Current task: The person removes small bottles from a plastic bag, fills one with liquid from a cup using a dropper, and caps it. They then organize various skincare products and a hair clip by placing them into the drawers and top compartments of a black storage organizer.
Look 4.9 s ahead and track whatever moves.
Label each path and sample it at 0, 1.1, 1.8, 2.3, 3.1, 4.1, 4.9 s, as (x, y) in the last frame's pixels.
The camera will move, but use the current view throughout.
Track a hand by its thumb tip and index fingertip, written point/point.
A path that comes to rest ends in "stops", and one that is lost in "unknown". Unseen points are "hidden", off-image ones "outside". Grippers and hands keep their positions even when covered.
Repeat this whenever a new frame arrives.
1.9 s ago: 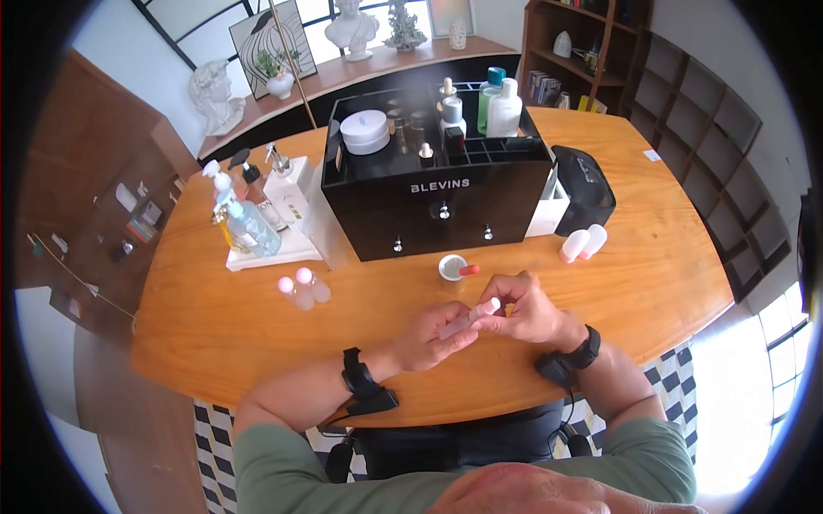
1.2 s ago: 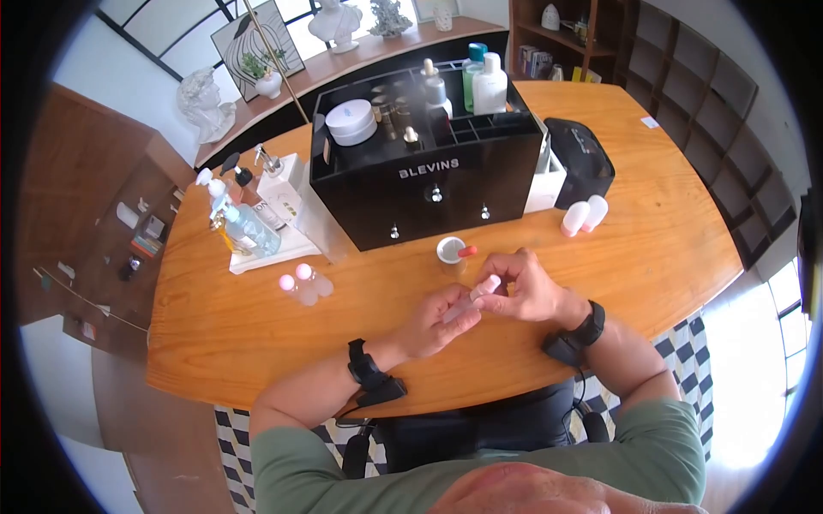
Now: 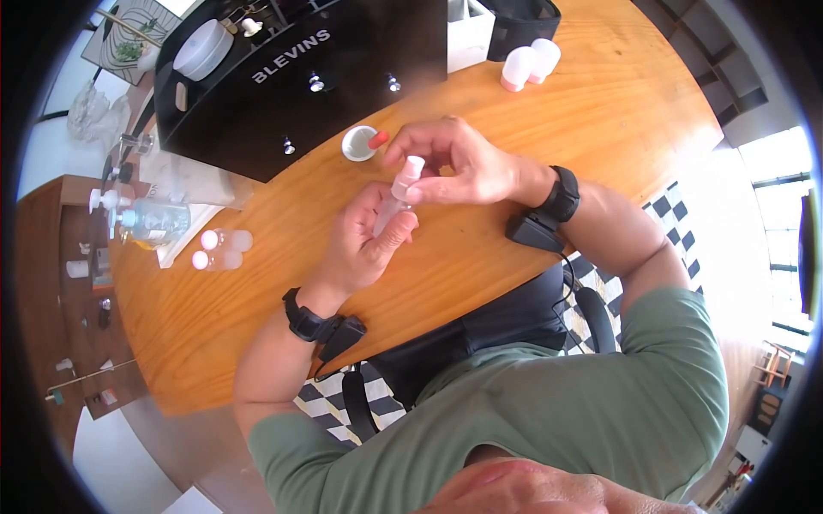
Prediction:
small frosted spray bottle with pink top: (397, 198) (403, 191) (403, 192) (405, 196) (409, 203) (445, 154) (487, 52)
left hand: (410, 216)/(406, 206) (409, 223)/(405, 195) (411, 218)/(403, 206) (412, 226)/(404, 200) (419, 237)/(405, 210) (418, 228)/(409, 217) (382, 202)/(375, 211)
right hand: (400, 200)/(401, 186) (403, 182)/(405, 182) (403, 198)/(407, 186) (404, 210)/(414, 192) (408, 219)/(415, 202) (439, 149)/(452, 148) (478, 38)/(507, 50)

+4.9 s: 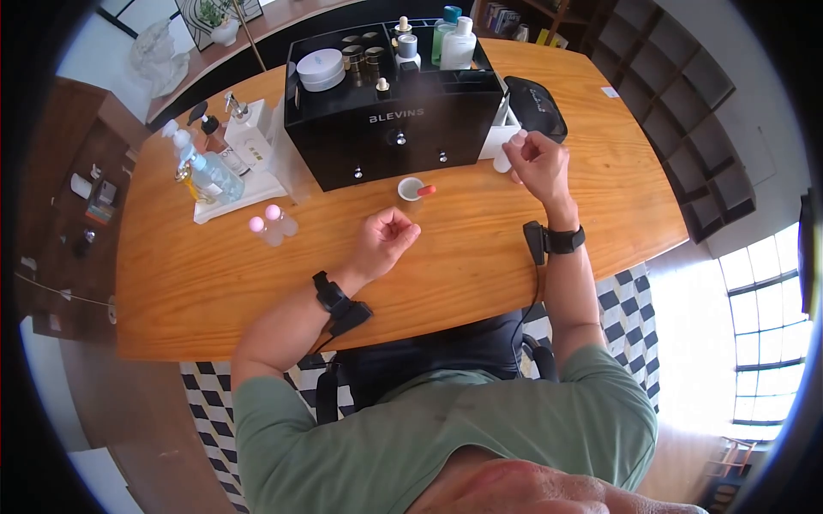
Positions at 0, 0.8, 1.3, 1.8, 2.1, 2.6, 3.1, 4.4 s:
small clear bottle: (270, 235) (270, 235) (270, 235) (270, 235) (277, 235) (399, 257) (438, 261) (418, 255)
round pink bottle cap: (256, 224) (256, 224) (256, 224) (299, 232) (330, 238) (389, 249) (436, 240) (428, 242)
left hand: (417, 229)/(411, 234) (413, 228)/(405, 232) (385, 223)/(376, 227) (275, 213)/(271, 198) (278, 215)/(278, 207) (387, 251)/(391, 235) (443, 256)/(440, 232) (440, 263)/(451, 244)
right hand: (506, 144)/(521, 155) (503, 145)/(517, 129) (502, 149)/(507, 149) (492, 161)/(496, 163) (488, 167)/(491, 167) (469, 200)/(476, 197) (444, 270)/(447, 254) (427, 250)/(424, 236)

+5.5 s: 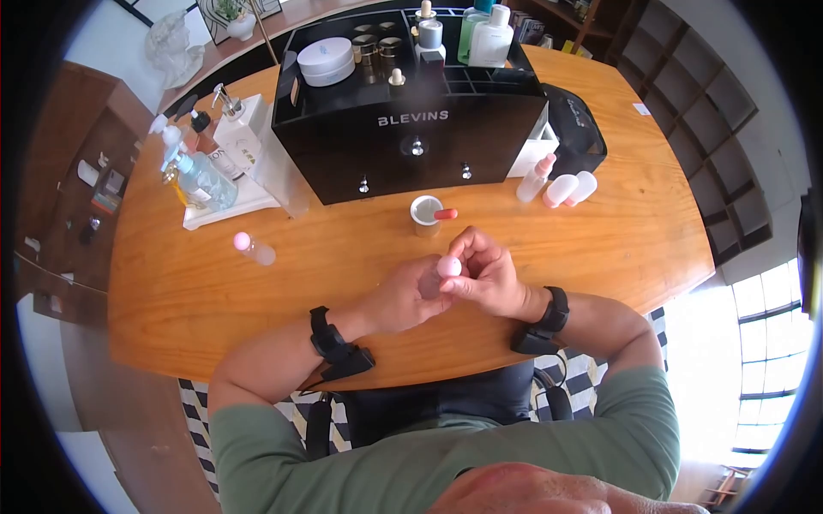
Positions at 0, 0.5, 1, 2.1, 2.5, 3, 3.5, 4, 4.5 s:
round pink bottle cap: (449, 266) (447, 266) (446, 268) (452, 268) (452, 269) (459, 267) (484, 241) (446, 237) (443, 243)
left hand: (453, 301)/(465, 275) (453, 301)/(464, 275) (455, 302)/(466, 274) (454, 303)/(462, 273) (451, 304)/(465, 269) (455, 302)/(455, 282) (453, 303)/(452, 286) (456, 303)/(449, 288) (457, 303)/(442, 293)
right hand: (448, 289)/(444, 258) (446, 289)/(441, 260) (443, 294)/(447, 267) (445, 290)/(443, 262) (445, 291)/(440, 261) (446, 291)/(444, 259) (489, 245)/(472, 246) (447, 239)/(443, 224) (444, 246)/(442, 232)

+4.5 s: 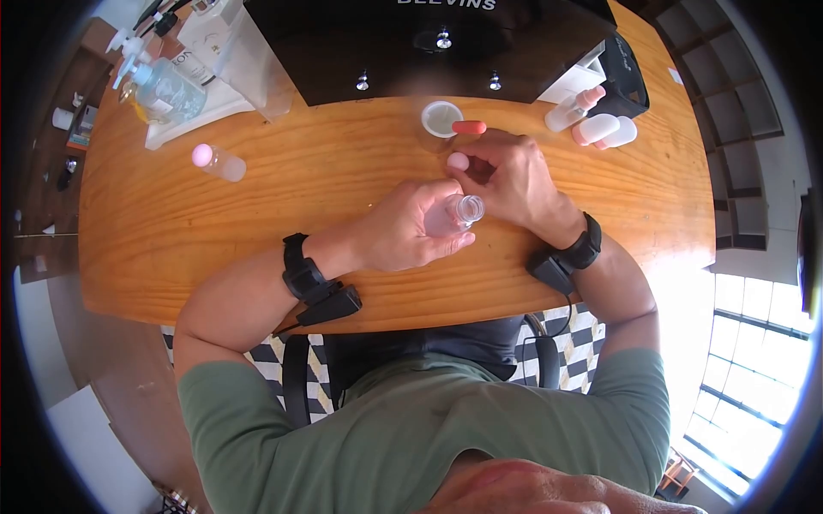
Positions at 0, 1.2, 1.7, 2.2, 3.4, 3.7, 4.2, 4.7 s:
small clear bottle: (451, 216) (427, 189) (428, 187) (419, 178) (423, 176) (425, 174) (431, 172) (440, 174)
round pink bottle cap: (458, 162) (473, 186) (471, 189) (477, 203) stops
dropper with red bulb: (465, 127) (465, 127) (465, 127) (465, 127) (493, 117) (489, 123) (528, 108) (505, 133)
left hand: (471, 242)/(454, 226) (459, 214)/(443, 207) (460, 206)/(442, 203) (457, 198)/(438, 196) (460, 193)/(440, 192) (462, 192)/(440, 191) (454, 192)/(446, 184) (457, 188)/(457, 182)
right hand: (458, 167)/(457, 149) (478, 178)/(486, 170) (470, 196)/(475, 184) (484, 161)/(496, 122) (505, 123)/(507, 120) (502, 126)/(505, 123) (573, 101)/(546, 96) (540, 119)/(524, 112)

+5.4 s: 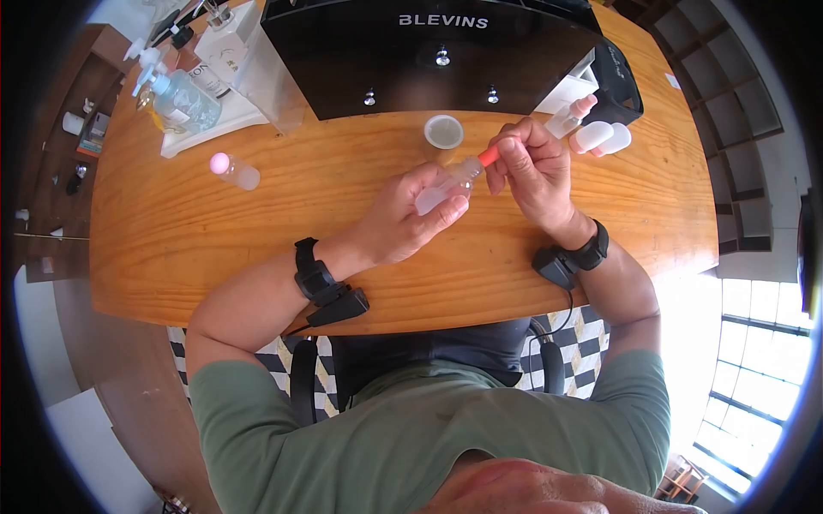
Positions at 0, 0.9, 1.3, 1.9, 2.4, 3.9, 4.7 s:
round pink bottle cap: hidden hidden hidden hidden hidden (478, 166) (499, 173)
dropper with red bulb: (485, 159) (499, 115) (487, 129) (479, 133) (473, 138) (470, 129) (470, 129)
left hand: (465, 201)/(459, 199) (452, 215)/(455, 194) (450, 215)/(456, 196) (451, 216)/(450, 202) (452, 216)/(451, 202) (449, 197)/(459, 183) (460, 205)/(456, 202)
right hand: (506, 141)/(500, 151) (530, 110)/(515, 106) (504, 128)/(497, 121) (489, 138)/(490, 139) (482, 142)/(482, 142) (474, 184)/(465, 155) (486, 183)/(478, 169)

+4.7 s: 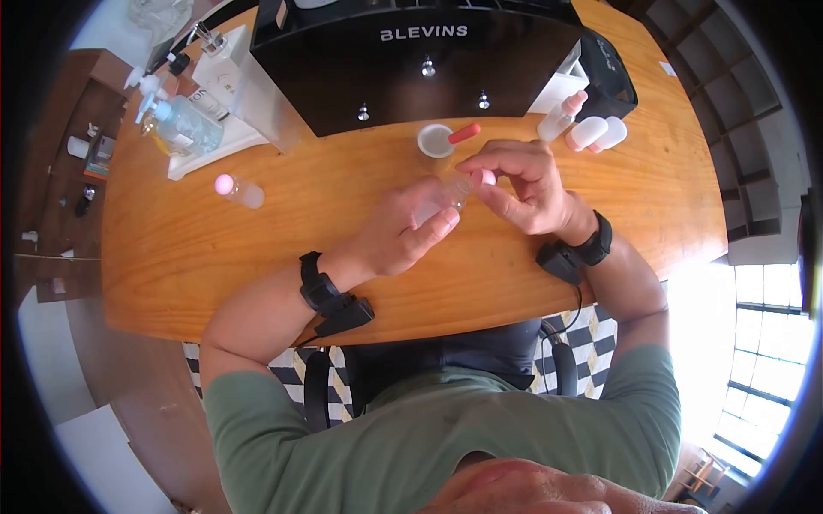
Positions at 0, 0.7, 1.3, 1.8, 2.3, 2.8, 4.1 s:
round pink bottle cap: (484, 179) (476, 193) (477, 198) (472, 192) (475, 199) (477, 199) (471, 187)
left hand: (454, 212)/(452, 208) (462, 225)/(456, 220) (464, 228)/(453, 224) (460, 224)/(454, 218) (460, 225)/(459, 217) (462, 224)/(469, 209) (461, 220)/(462, 213)
right hand: (478, 188)/(470, 175) (468, 208)/(471, 186) (468, 214)/(469, 194) (467, 206)/(468, 190) (467, 219)/(468, 195) (471, 217)/(463, 191) (464, 209)/(465, 181)

